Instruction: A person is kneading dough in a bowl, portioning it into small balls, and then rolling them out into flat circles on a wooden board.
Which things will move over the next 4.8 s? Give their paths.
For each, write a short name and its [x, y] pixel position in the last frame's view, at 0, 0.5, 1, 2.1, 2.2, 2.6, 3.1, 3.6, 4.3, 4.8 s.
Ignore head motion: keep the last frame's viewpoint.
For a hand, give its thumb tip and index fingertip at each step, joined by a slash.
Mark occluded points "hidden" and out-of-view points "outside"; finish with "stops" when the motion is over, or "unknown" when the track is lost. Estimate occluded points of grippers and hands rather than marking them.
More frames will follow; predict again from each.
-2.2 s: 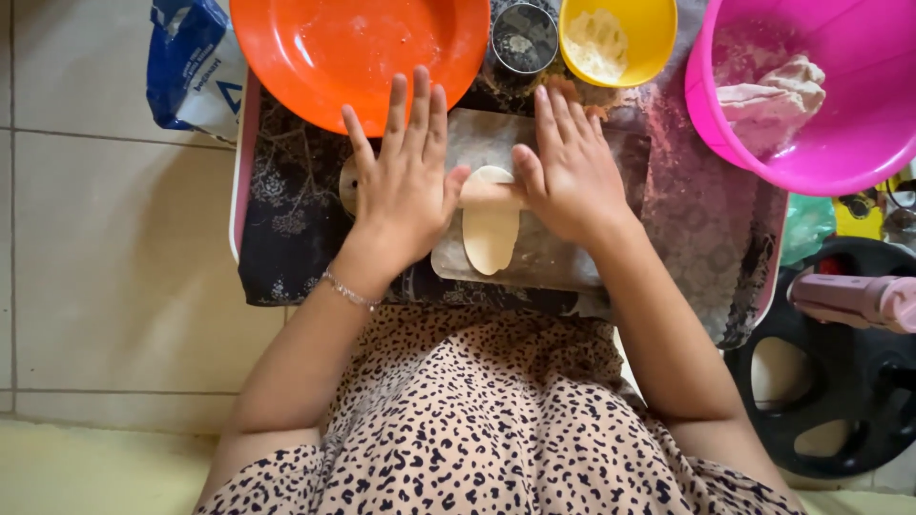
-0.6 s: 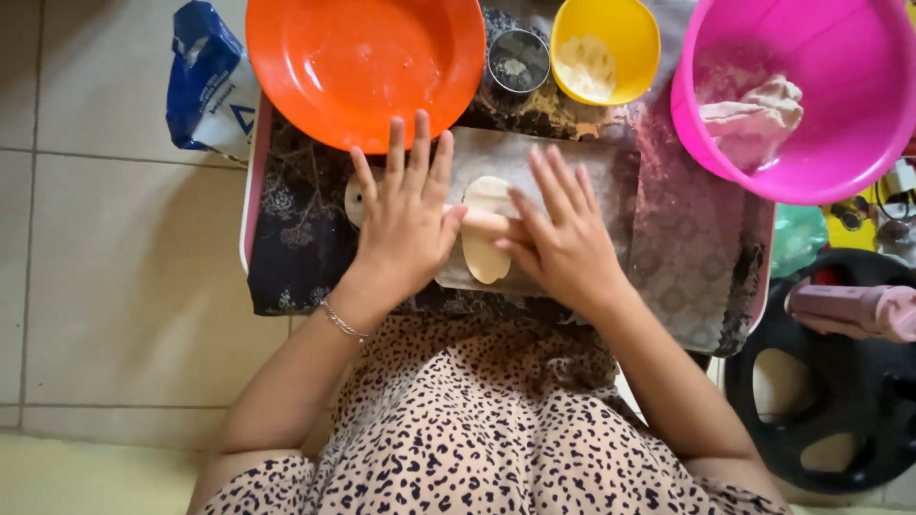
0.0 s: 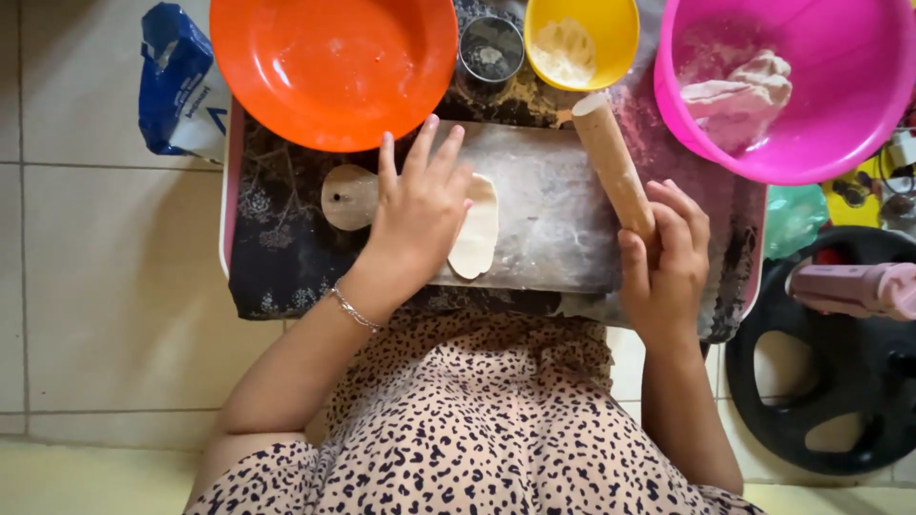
wooden rolling pin: [621, 179] [648, 175] [643, 176] [474, 174] [474, 175] [474, 179] [472, 188] [474, 196] [472, 205] [474, 219]
flat oval piece of dough: [474, 226] [482, 270] [464, 159] stops
left hand: [463, 203]/[467, 168] [471, 252]/[478, 235] [463, 213]/[471, 204] [440, 121]/[413, 45] [432, 129]/[409, 50] [444, 146]/[408, 72] [447, 163]/[407, 89] [447, 177]/[408, 107] [443, 193]/[412, 126] [449, 229]/[422, 162]
right hand: [619, 231]/[639, 206] [642, 231]/[654, 211] [636, 226]/[651, 207] [511, 160]/[526, 117] [510, 146]/[531, 99] [509, 145]/[529, 100] [506, 158]/[529, 105] [509, 179]/[530, 123] [506, 190]/[527, 134] [508, 226]/[528, 165]

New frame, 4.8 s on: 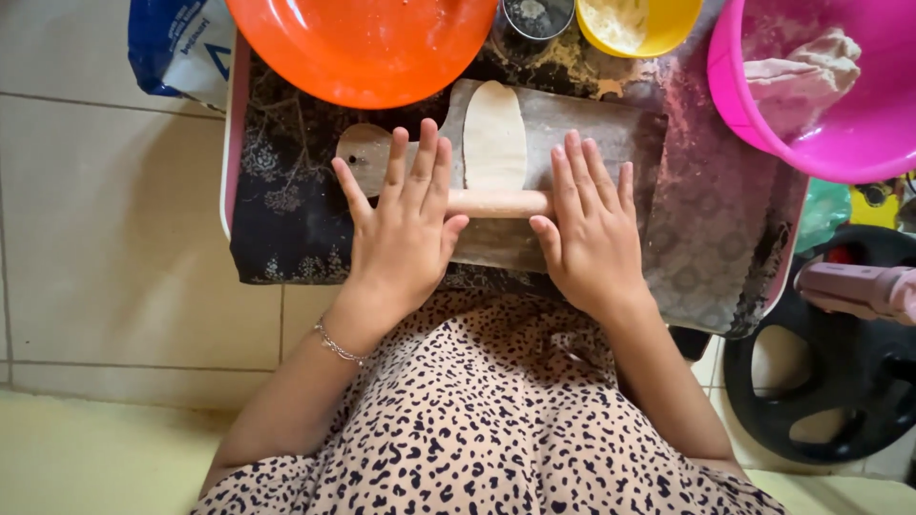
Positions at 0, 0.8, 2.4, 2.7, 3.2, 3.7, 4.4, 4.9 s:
wooden rolling pin: [495, 203] [510, 231] [500, 202] [502, 154] [501, 148] [497, 151] [495, 169] [493, 181]
left hand: [466, 211]/[443, 137] [456, 235]/[456, 184] [469, 209]/[444, 182] [466, 159]/[441, 141] [476, 77]/outside [469, 83]/outside [454, 133]/[423, 44] [449, 147]/[424, 64]
right hand: [532, 213]/[559, 148] [511, 246]/[537, 189] [520, 184]/[566, 170] [561, 117]/[573, 112] [559, 111]/[560, 57] [546, 111]/[561, 51] [542, 141]/[564, 83] [536, 158]/[560, 100]

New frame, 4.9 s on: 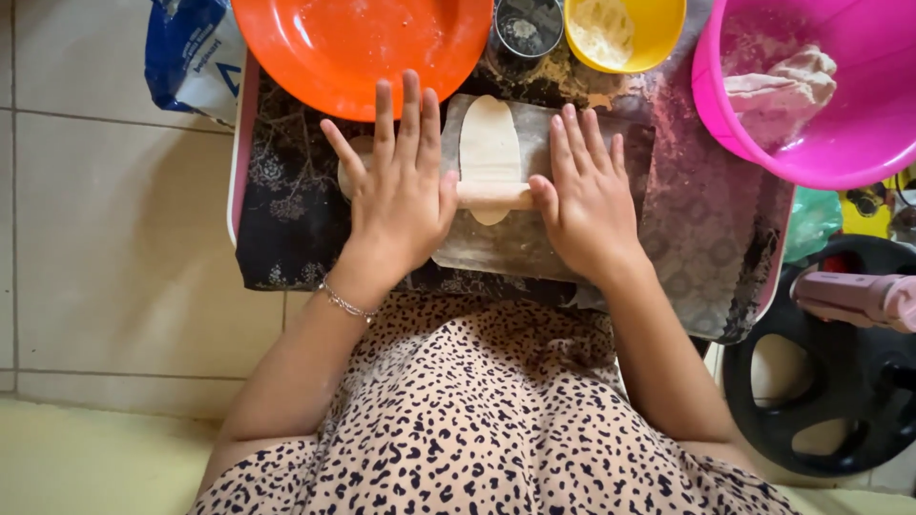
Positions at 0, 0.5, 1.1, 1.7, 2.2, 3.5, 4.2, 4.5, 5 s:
wooden rolling pin: [494, 196] [495, 204] [496, 213] [496, 228] [626, 201] [716, 190] stops
flat oval piece of dough: [490, 159] [491, 162] [492, 170] [492, 165] [492, 173] [497, 208] [515, 211] [511, 227] [443, 268]
left hand: [451, 164]/[426, 86] [453, 185]/[434, 109] [454, 197]/[440, 123] [458, 231]/[446, 159] [476, 122]/[486, 101] [478, 196]/[490, 184] [483, 212]/[493, 203] [479, 240]/[491, 236] [341, 205]/[427, 196]
right hand: [534, 173]/[557, 119] [531, 191]/[557, 135] [531, 203]/[555, 147] [531, 235]/[555, 178] [636, 248]/[653, 229] [512, 206]/[509, 190] [507, 224]/[499, 209] [500, 250]/[497, 241] [467, 289]/[463, 277]

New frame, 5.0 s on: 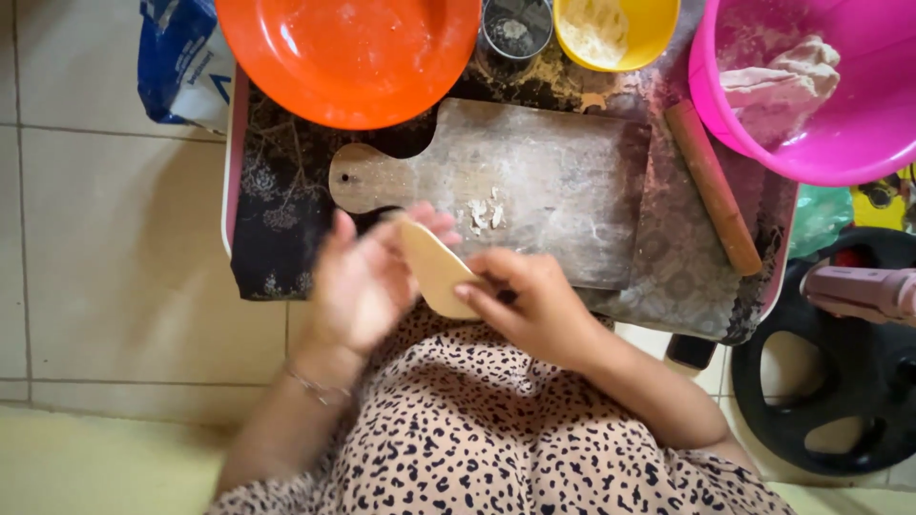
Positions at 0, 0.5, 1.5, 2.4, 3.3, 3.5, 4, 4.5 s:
flat oval piece of dough: [437, 269] [484, 223] [383, 190] [429, 190] [420, 179] stops
left hand: [337, 210]/[422, 198] [429, 203]/[470, 206] [358, 201]/[364, 190] [415, 197]/[418, 185] [411, 186]/[411, 174] stops
right hand: [464, 290]/[460, 278] [506, 226]/[501, 208] [612, 24]/[600, 26] [534, 242]/[513, 206] [504, 243]/[495, 198] [488, 256]/[477, 205] [490, 249]/[480, 203] [514, 268]/[508, 221]

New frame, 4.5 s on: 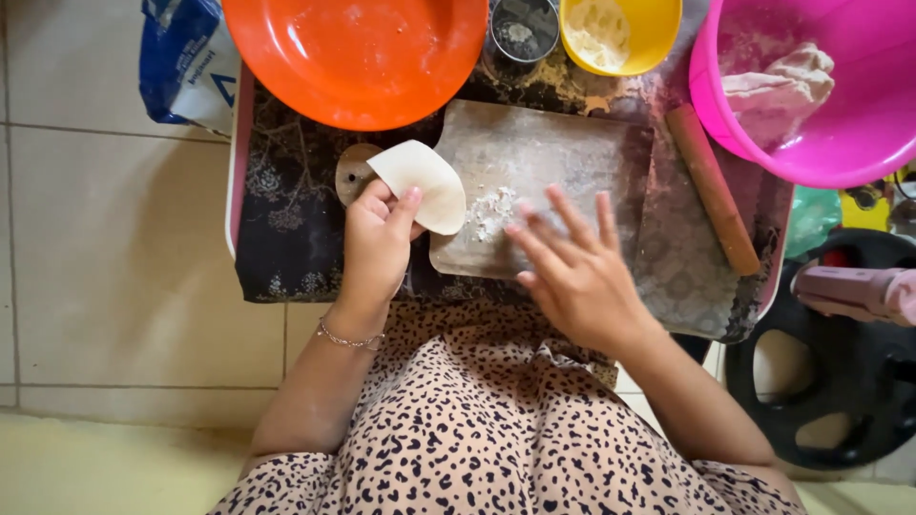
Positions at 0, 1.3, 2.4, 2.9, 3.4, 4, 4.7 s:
right hand: [515, 270]/[509, 223] [540, 221]/[520, 178] [494, 217]/[477, 200] [513, 224]/[503, 202] [495, 235]/[486, 226] [529, 242]/[512, 229] [675, 119]/[716, 138]

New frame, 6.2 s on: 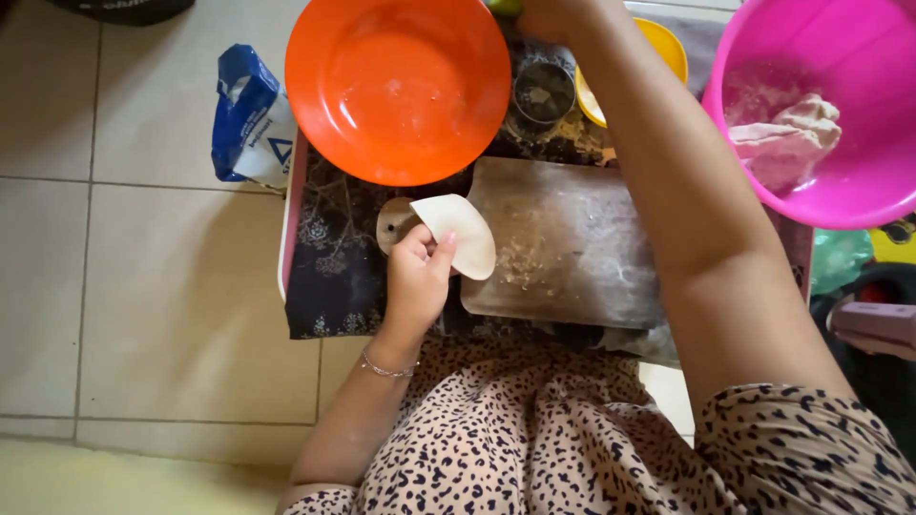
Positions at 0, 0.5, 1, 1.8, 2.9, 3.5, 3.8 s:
flat oval piece of dough: [458, 232] [421, 232] [403, 197] stops
kitchen knife with green handle: hidden [712, 41] [574, 322] [586, 299] [595, 260] [613, 231] [599, 246]
left hand: [452, 232]/[455, 232] [421, 241]/[421, 236] [392, 215]/[392, 207] [404, 212]/[407, 229] [405, 210]/[405, 222] [401, 209]/[403, 224] [402, 214]/[408, 209]

